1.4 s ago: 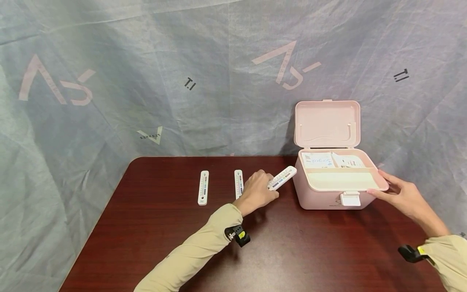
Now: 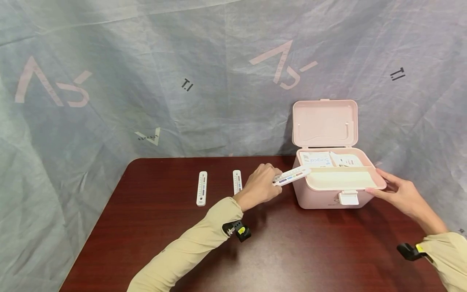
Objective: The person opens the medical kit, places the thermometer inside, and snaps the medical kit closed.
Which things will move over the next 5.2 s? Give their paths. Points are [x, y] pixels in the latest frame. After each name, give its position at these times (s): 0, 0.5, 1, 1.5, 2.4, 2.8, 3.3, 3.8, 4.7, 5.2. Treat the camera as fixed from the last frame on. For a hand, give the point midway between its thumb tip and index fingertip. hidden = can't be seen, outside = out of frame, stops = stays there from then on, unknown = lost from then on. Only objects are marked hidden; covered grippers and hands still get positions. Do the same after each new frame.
white cased thermometer: [292, 175] [298, 176] [303, 175] [309, 174] [316, 173] [321, 172] [328, 173] [332, 173] [339, 176] [342, 178]
left hand: [281, 181] [286, 182] [292, 182] [298, 181] [305, 176] [310, 175] [316, 174] [321, 174] [329, 176] [327, 179]

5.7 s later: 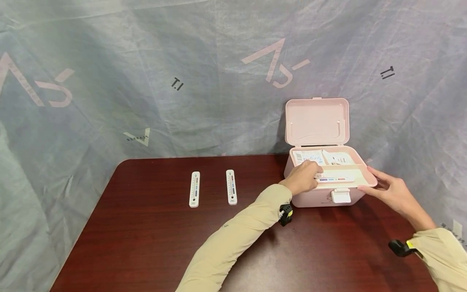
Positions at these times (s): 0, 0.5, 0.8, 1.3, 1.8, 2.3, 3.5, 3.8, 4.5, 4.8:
left hand: [318, 180] [321, 175] [322, 175] [317, 173] [309, 169] [302, 169] [282, 171] [278, 172] [271, 177] [267, 178]

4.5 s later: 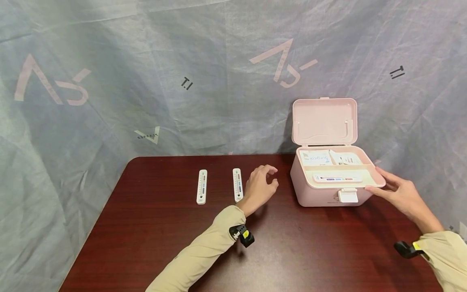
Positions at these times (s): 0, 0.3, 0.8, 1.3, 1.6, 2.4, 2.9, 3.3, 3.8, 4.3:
left hand: [277, 176] [274, 177] [268, 182] [263, 184] [259, 185] [246, 189] [241, 191] [240, 191] stops

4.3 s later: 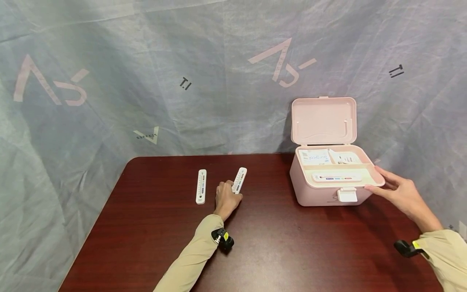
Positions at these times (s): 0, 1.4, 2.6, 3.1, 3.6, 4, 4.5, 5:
white cased thermometer: [239, 181] [252, 179] [262, 177] [267, 176] [272, 175] [278, 174] [283, 172] [288, 171]
left hand: [237, 190] [247, 188] [255, 186] [260, 185] [265, 183] [270, 183] [274, 181] [280, 179]

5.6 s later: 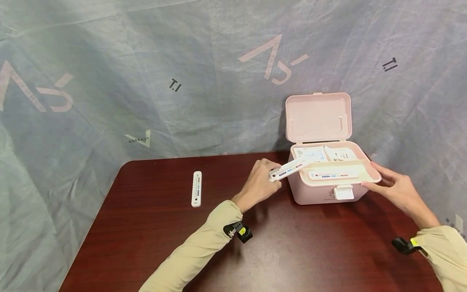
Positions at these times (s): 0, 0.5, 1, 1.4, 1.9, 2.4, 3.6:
white cased thermometer: [288, 170] [296, 168] [302, 167] [307, 168] [311, 169] [313, 168] [327, 170]
left hand: [280, 175] [285, 173] [293, 171] [296, 170] [302, 170] [302, 170] [312, 173]

